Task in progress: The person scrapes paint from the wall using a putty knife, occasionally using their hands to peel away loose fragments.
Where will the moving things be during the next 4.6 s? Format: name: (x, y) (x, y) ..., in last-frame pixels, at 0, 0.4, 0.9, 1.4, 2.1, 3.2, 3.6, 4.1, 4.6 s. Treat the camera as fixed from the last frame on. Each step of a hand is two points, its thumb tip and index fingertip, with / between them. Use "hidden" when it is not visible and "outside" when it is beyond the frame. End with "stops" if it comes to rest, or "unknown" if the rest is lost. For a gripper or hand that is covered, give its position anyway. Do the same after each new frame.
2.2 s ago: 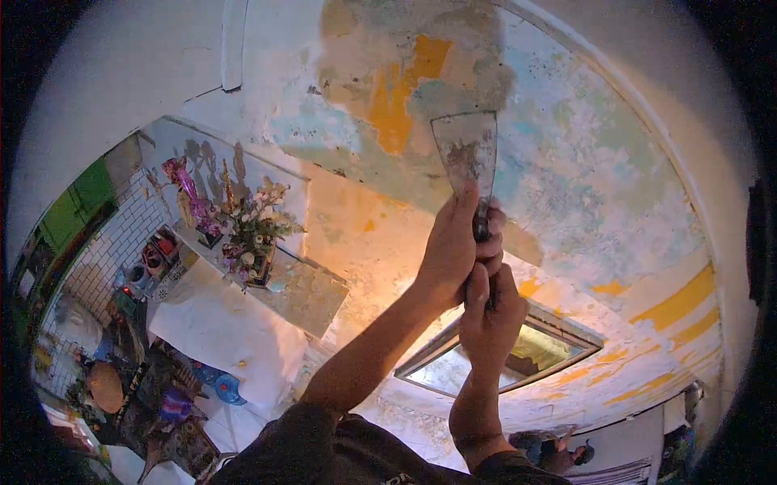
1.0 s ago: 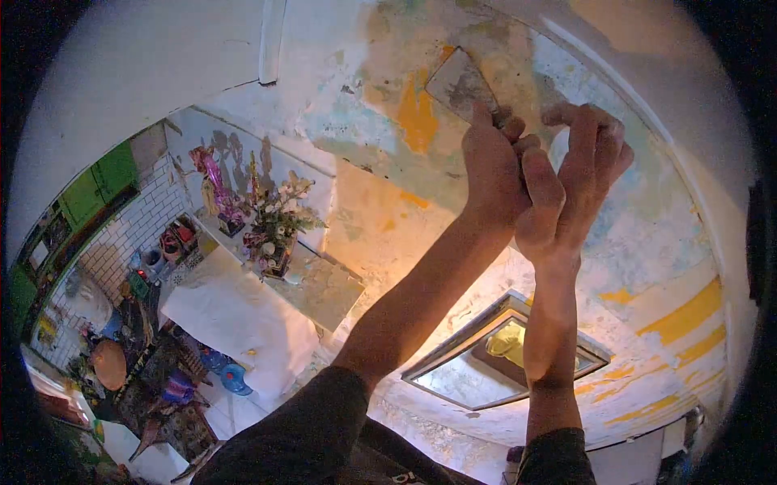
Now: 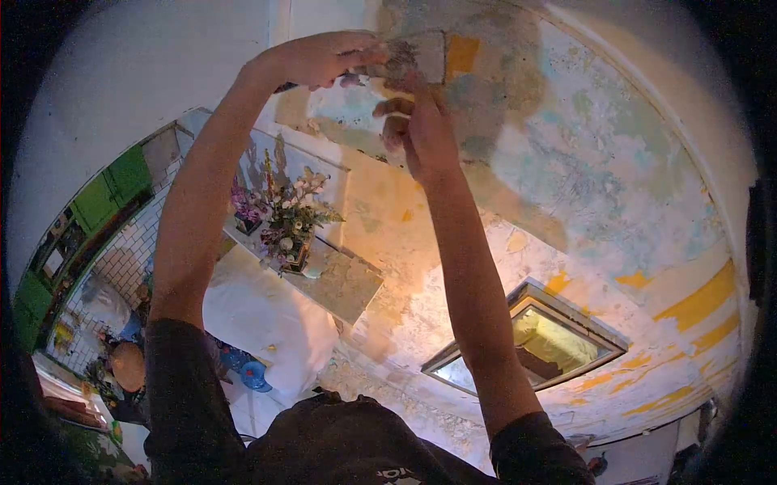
metal putty knife with black handle: (379, 62) (379, 33) (390, 40) (386, 47) (392, 55) (394, 80) (402, 88) stops
left hand: (352, 73)/(369, 58) (375, 35)/(379, 27) (382, 40)/(377, 41) (378, 45)/(372, 47) (389, 60)/(381, 59) (399, 77)/(388, 80) (402, 93)/(393, 91) (399, 90)/(393, 87) (403, 88)/(398, 87)
right hand: (414, 76)/(396, 84) (411, 37)/(390, 44) (421, 40)/(397, 48) (421, 46)/(404, 50) (431, 54)/(414, 63) (429, 59)/(416, 63) (431, 66)/(417, 73) (439, 66)/(417, 69) (439, 65)/(421, 67)

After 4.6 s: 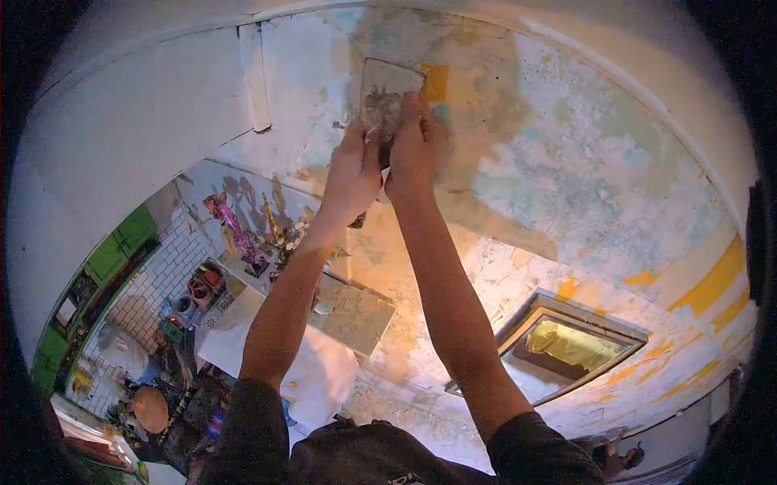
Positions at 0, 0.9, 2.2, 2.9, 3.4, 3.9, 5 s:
metal putty knife with black handle: (381, 127) (381, 130) (426, 145) (435, 139) (441, 149) stops
left hand: (378, 130)/(375, 128) (379, 132)/(376, 129) (427, 136)/(429, 155) (432, 123)/(434, 146) (439, 134)/(442, 152) (439, 131)/(443, 149) (433, 133)/(437, 153)
right hand: (411, 99)/(395, 103) (417, 98)/(392, 107) (448, 95)/(449, 102) (456, 84)/(454, 103) (463, 95)/(453, 114) (463, 89)/(451, 102) (465, 95)/(450, 118)

